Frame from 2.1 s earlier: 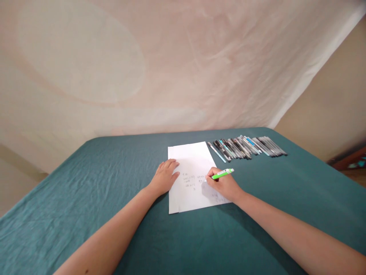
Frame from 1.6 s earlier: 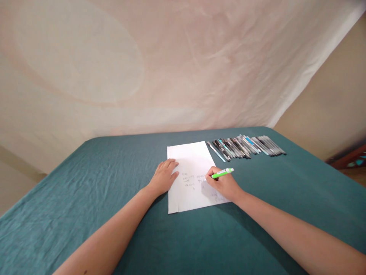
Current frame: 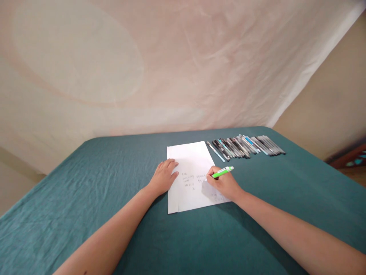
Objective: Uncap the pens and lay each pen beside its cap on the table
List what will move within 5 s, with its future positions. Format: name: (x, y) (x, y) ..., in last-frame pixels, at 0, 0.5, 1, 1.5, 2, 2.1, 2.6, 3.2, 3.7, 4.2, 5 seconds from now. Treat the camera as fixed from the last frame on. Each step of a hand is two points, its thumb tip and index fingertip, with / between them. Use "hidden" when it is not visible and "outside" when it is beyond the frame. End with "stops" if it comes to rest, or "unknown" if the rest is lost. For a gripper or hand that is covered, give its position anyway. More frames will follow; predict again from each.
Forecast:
green and white pen: (219, 173) (220, 173) (224, 173) (202, 174) (169, 178) (169, 178) (170, 180) (171, 177) (191, 176) (216, 149) (213, 152)
left hand: (176, 172)/(179, 165) (176, 172)/(178, 165) (176, 172)/(179, 165) (194, 174)/(197, 161) (169, 157)/(166, 168) (167, 157)/(163, 169) (169, 161)/(165, 172) (169, 158)/(169, 169) (185, 168)/(185, 168) (186, 178)/(182, 163) unknown
right hand: (210, 177)/(211, 180) (211, 177)/(212, 180) (211, 174)/(212, 177) (204, 185)/(210, 189) (216, 165)/(215, 176) (216, 164)/(216, 175) (213, 169)/(214, 179) (213, 169)/(214, 179) (203, 186)/(204, 189) (224, 160)/(224, 159) (220, 164)/(218, 164)

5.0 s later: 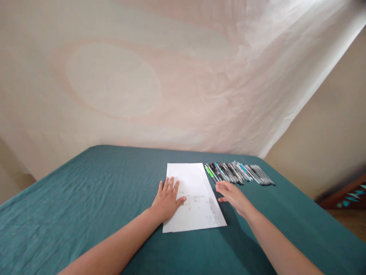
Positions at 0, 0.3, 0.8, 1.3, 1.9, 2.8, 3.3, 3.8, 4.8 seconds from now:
green and white pen: (211, 175) (211, 175) (211, 175) (211, 175) (211, 175) (211, 175) (211, 175) (197, 177) (162, 183)
white paper with writing: (190, 193) (191, 194) (238, 156) (240, 161) (244, 169) (244, 169) (234, 170) (226, 171) (168, 169)
bunch of assorted pens: (239, 173) (239, 173) (239, 173) (239, 173) (239, 173) (239, 173) (239, 173) (211, 179) (172, 186)
right hand: (218, 186)/(216, 186) (213, 187)/(212, 187) (244, 175)/(244, 177) unknown

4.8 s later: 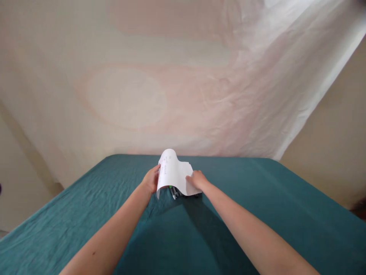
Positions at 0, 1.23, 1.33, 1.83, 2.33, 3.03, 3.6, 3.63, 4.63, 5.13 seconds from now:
green and white pen: (171, 189) (108, 190) stops
white paper with writing: (176, 175) (122, 176) (123, 176) (163, 170) (180, 170) (170, 170) (170, 170) (170, 170) (171, 162) (169, 164)
bunch of assorted pens: (180, 192) (124, 195) (125, 196) (127, 184) stops
clear ballpoint pen: hidden hidden hidden hidden hidden hidden (165, 190) (171, 192) (199, 200) (200, 199)
clear pen cap: hidden hidden hidden hidden hidden hidden (175, 183) (184, 184) hidden hidden
right hand: (189, 176)/(191, 174) (146, 179)/(147, 179) (147, 178)/(149, 178) (185, 165)/(187, 164) (201, 167)/(203, 166) (200, 173)/(199, 168) (213, 193)/(207, 189) (211, 195)/(206, 189) (206, 204)/(201, 201) (206, 202)/(202, 200)

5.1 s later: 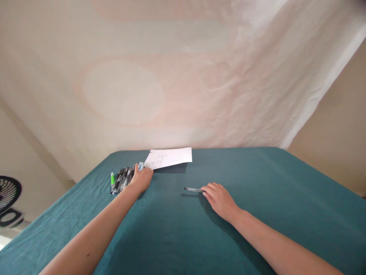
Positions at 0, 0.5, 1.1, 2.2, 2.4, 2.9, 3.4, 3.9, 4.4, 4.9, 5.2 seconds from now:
clear ballpoint pen: (199, 190) (199, 190) (196, 193) hidden hidden (180, 179) (171, 175) (169, 174) (197, 190) (189, 189) (188, 188)
left hand: (148, 175)/(154, 174) (163, 177)/(170, 172) (188, 191)/(190, 195) (191, 208)/(192, 209) (192, 207)/(193, 209) (178, 185)/(179, 189) (172, 179)/(174, 181) (171, 178)/(173, 181) (185, 187)/(188, 183) (177, 178)/(180, 178) (175, 177)/(178, 177)
right hand: (205, 193)/(201, 191) (205, 194)/(201, 191) (203, 196)/(199, 194) (201, 207)/(201, 209) (200, 206)/(202, 208) (212, 194)/(205, 184) (207, 190)/(206, 190) (175, 170)/(174, 173) (198, 185)/(195, 194) (196, 189)/(196, 199) (197, 190)/(195, 200)

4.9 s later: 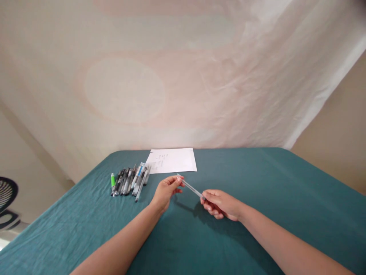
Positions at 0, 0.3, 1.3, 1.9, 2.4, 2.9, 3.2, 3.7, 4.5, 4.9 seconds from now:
clear ballpoint pen: (196, 192) (194, 191) (191, 191) (191, 191) (190, 190) stops
left hand: (182, 181)/(185, 180) (180, 180)/(183, 179) (186, 185)/(188, 184) (187, 186)/(188, 184) (188, 185)/(190, 184) (191, 189)/(191, 187) (191, 190)/(193, 188) (191, 189)/(191, 190) (193, 191)/(192, 191) (192, 189)/(193, 187)
right hand: (203, 193)/(203, 203) (204, 193)/(202, 203) (199, 199)/(199, 205) (201, 203)/(200, 211) (196, 203)/(197, 211) (195, 205)/(198, 213) (196, 205)/(199, 210) stops

